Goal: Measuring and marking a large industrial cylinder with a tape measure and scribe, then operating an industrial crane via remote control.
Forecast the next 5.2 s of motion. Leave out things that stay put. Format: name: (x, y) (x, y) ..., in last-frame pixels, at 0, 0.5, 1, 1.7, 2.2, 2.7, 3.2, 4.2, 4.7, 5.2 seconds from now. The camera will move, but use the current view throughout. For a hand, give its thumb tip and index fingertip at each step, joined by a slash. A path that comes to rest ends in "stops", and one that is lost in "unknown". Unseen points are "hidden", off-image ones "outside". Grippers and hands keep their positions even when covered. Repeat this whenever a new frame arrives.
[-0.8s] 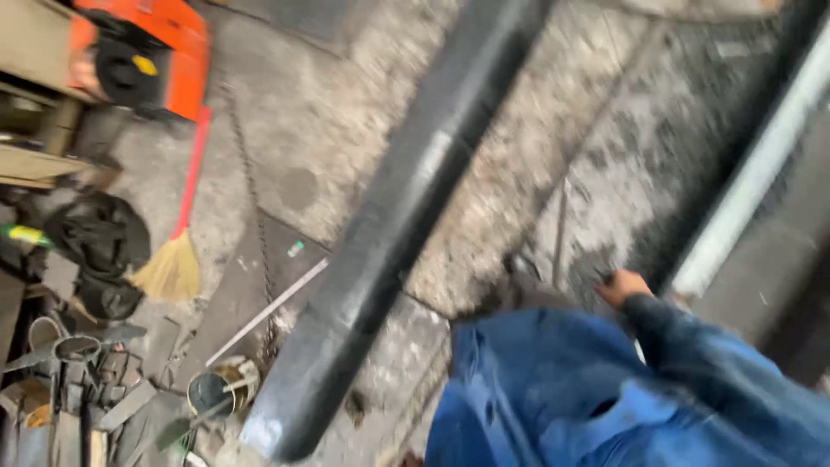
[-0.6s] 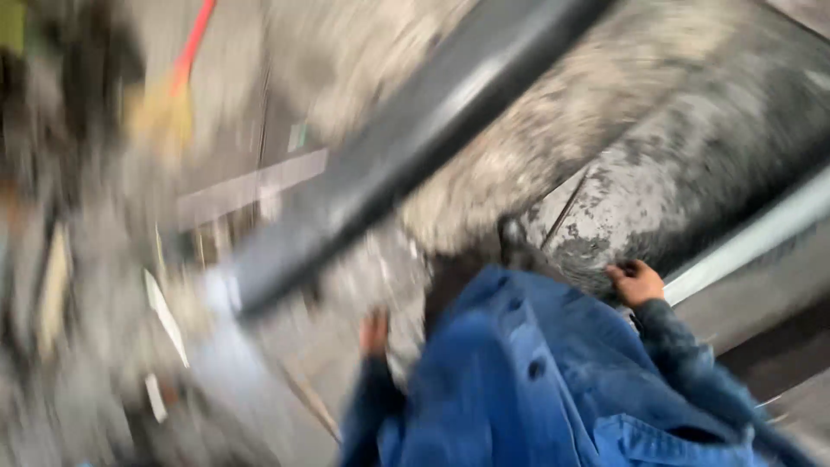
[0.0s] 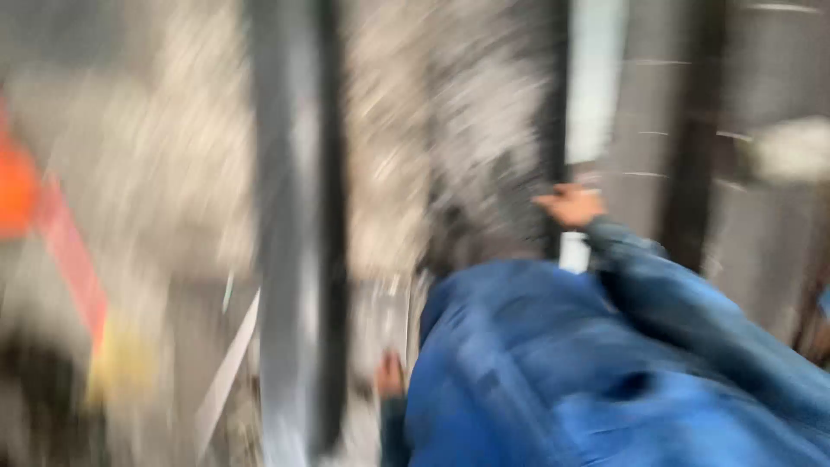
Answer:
small dark metal hand tool: hidden hidden hidden (265, 305) (238, 348) (259, 408) (257, 369) (478, 78) (508, 69) outside
left hand: (388, 353)/(382, 339) (371, 297)/(369, 297) (382, 316)/(378, 317) (265, 376)/(275, 360) (228, 354)/(233, 335) (244, 419)/(245, 399) (242, 385)/(245, 372) (299, 84)/(315, 88) outside unknown
right hand: (538, 202)/(552, 193) (553, 218)/(560, 215) (473, 153)/(482, 151) (268, 307)/(277, 301) (235, 354)/(257, 354) (258, 397)/(265, 381) (261, 377)/(273, 363) (476, 93)/(471, 107) (509, 52)/(498, 68) outside

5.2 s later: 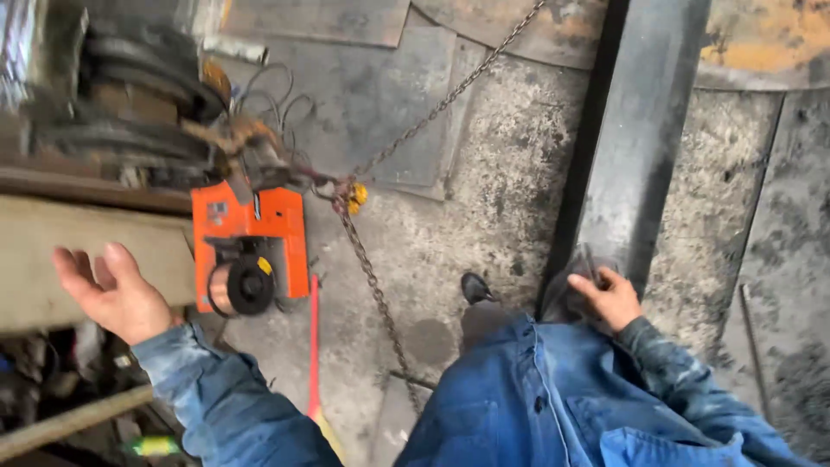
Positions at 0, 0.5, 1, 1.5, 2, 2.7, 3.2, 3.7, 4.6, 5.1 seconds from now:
small dark metal hand tool: (591, 270) (577, 200) (560, 180) (543, 161) (541, 157) (538, 151) (539, 145) (498, 120) (603, 22) outside
plastic-wrapped crane remote control: (39, 58) (39, 58) (41, 32) (15, 19) (7, 5) (20, 22) outside (272, 2) (564, 2) outside
left hand: (115, 257)/(63, 256) (75, 198)/(12, 205) (56, 112)/outside (103, 35)/(43, 0) outside (8, 95)/outside outside unknown
right hand: (577, 281)/(585, 288) (562, 207)/(566, 218) (578, 118)/(586, 135) (533, 169)/(538, 181) (570, 115)/(578, 129) (524, 160)/(533, 172) (525, 155)/(530, 164) (488, 129)/(487, 143) (593, 32)/(578, 48) outside

